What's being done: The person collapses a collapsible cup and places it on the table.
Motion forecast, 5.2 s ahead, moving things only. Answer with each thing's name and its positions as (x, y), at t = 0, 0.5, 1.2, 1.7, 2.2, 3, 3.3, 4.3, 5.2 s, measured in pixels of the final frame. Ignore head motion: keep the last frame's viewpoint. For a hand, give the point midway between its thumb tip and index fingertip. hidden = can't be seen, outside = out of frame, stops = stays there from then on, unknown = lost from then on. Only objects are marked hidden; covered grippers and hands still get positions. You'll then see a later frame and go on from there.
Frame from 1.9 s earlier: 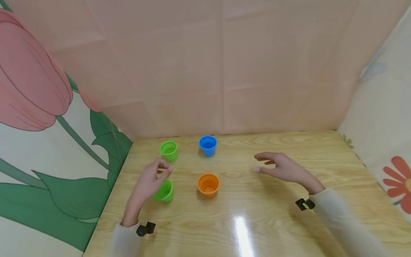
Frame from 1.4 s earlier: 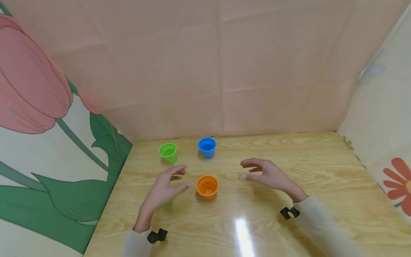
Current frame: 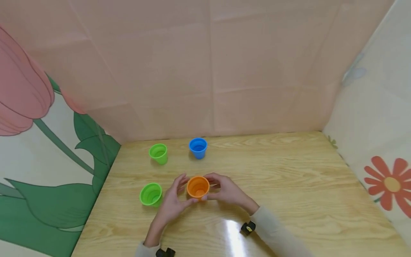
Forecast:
orange collapsible cup: (198, 188) (198, 188) (197, 187) (204, 184) (215, 182) (229, 178) (230, 180) (231, 186) (230, 192)
left hand: (199, 186) (202, 188) (203, 189) (209, 185) (220, 183) (234, 177) (235, 177) (234, 180) (232, 185)
right hand: (209, 189) (208, 189) (207, 188) (214, 184) (226, 182) (241, 177) (242, 178) (244, 181) (244, 186)

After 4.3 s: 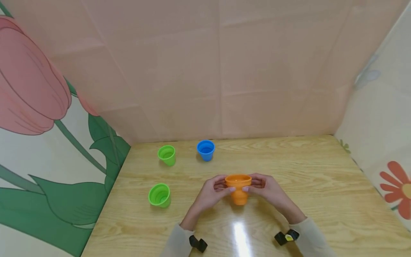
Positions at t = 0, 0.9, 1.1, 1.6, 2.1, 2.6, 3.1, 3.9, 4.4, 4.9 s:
orange collapsible cup: (238, 188) (237, 194) (237, 196) (235, 193) (235, 190) (237, 190) (236, 194) (237, 197) stops
left hand: (241, 183) (239, 188) (238, 188) (236, 186) (235, 186) (237, 186) (238, 186) (239, 194) stops
right hand: (251, 183) (251, 189) (253, 186) (252, 182) (249, 183) (250, 183) (249, 186) (249, 190) stops

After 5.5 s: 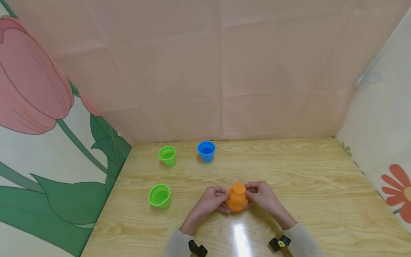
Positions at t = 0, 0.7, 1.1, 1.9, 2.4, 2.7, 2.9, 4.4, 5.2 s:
left hand: (238, 196) (234, 190) (235, 191) (239, 197) (235, 194) (236, 194) (237, 195) (233, 191) (232, 189)
right hand: (250, 192) (245, 194) (244, 195) (246, 195) (243, 196) (242, 197) (242, 199) (247, 192) (248, 189)

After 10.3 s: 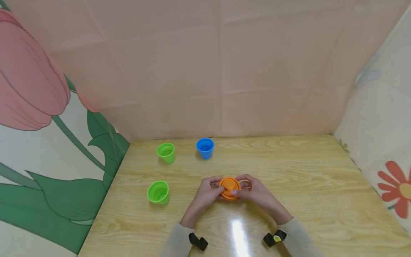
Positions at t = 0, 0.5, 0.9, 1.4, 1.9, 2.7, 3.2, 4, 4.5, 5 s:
orange collapsible cup: (230, 188) (232, 190) (233, 190) (233, 189) (232, 190) (232, 191) (234, 191) (233, 194) stops
left hand: (233, 185) (235, 187) (237, 187) (236, 186) (234, 186) (236, 189) (237, 189) (233, 190) (232, 192) (232, 194)
right hand: (241, 187) (241, 189) (242, 189) (242, 188) (243, 187) (244, 187) (246, 186) (246, 188) (243, 194) (242, 195)

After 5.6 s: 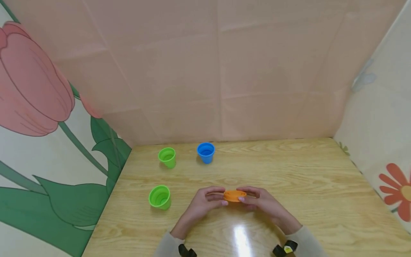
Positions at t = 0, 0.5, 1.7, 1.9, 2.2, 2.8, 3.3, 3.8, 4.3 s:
orange collapsible cup: (235, 196) (232, 197) (226, 202) (223, 202) (219, 200) (210, 199) (207, 199) stops
left hand: (234, 196) (233, 198) (226, 199) (223, 198) (218, 196) (210, 195) (206, 195) stops
right hand: (246, 193) (245, 196) (242, 199) (240, 198) (236, 197) (226, 196) (224, 197) stops

